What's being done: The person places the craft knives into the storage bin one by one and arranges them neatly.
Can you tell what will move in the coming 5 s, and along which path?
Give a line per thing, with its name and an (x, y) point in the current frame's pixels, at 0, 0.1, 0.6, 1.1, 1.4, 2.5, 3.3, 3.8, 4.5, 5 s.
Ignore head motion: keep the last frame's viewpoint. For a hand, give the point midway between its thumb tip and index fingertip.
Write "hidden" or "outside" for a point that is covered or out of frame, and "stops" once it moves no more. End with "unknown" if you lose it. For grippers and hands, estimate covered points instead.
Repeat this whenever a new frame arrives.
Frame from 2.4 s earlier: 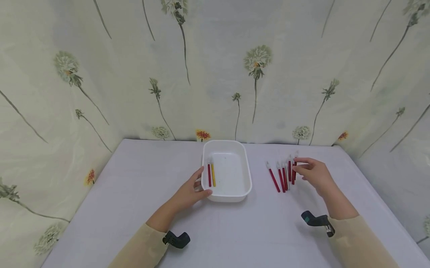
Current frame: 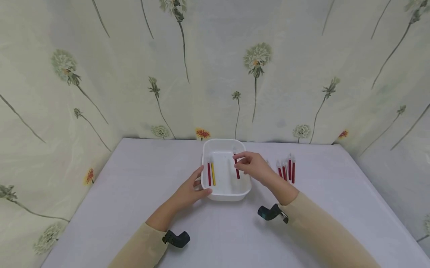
red craft knife with clear cap: (236, 165) (235, 165) (225, 164) (219, 166) (219, 167) (218, 169) stops
right hand: (242, 161) (240, 160) (230, 160) (225, 164) (224, 165) (224, 167) (224, 166) (228, 162) (250, 159) (272, 158)

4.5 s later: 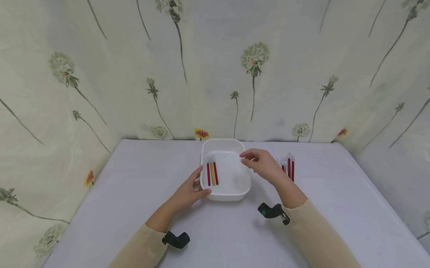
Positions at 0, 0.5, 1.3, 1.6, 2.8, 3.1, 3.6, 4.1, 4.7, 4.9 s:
right hand: (248, 158) (271, 157) (294, 158) (296, 158) (298, 165) stops

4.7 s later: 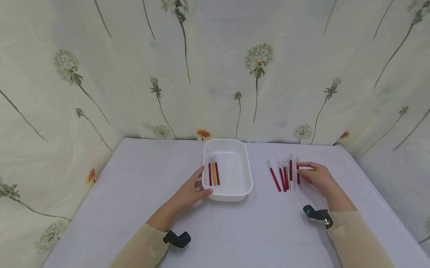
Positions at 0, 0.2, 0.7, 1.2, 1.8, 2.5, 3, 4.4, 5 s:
red craft knife with clear cap: (298, 170) (297, 170) (291, 168) (279, 166) (258, 162) (238, 162) (227, 164) (222, 170) (220, 171)
right hand: (302, 166) (301, 165) (294, 162) (284, 159) (263, 157) (244, 156) (233, 159) (228, 166) (228, 167)

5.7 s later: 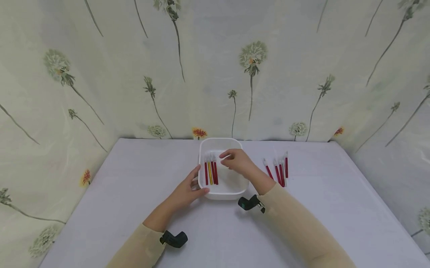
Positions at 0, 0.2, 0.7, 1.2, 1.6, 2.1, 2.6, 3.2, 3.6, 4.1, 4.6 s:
right hand: (229, 159) (232, 159) (242, 157) (252, 157) (267, 155) (285, 156) (291, 159) (293, 162) stops

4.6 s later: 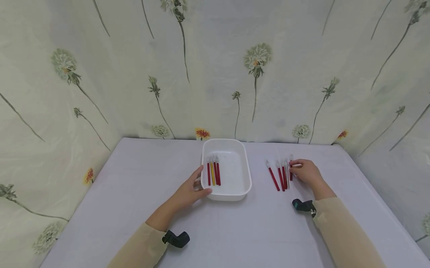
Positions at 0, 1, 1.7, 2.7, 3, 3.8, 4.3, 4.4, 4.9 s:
red craft knife with clear cap: (292, 168) (294, 171) (292, 170) (271, 159) (262, 158) (240, 161) (228, 162) (226, 163) (223, 166)
right hand: (295, 166) (299, 168) (296, 164) (276, 156) (267, 155) (246, 156) (234, 158) (232, 159) (229, 163)

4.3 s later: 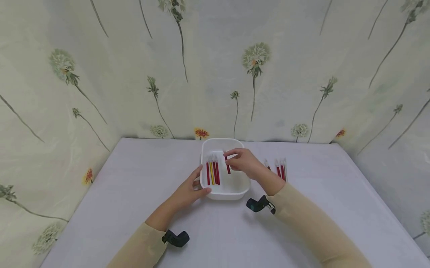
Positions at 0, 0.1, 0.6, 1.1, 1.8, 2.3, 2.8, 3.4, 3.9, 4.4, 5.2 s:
red craft knife with clear cap: (227, 162) (225, 162) (222, 165) (222, 167) stops
right hand: (233, 158) (231, 158) (228, 162) (228, 164) (227, 166) (227, 167) (227, 164) (238, 160) (251, 160) (267, 161) (288, 164)

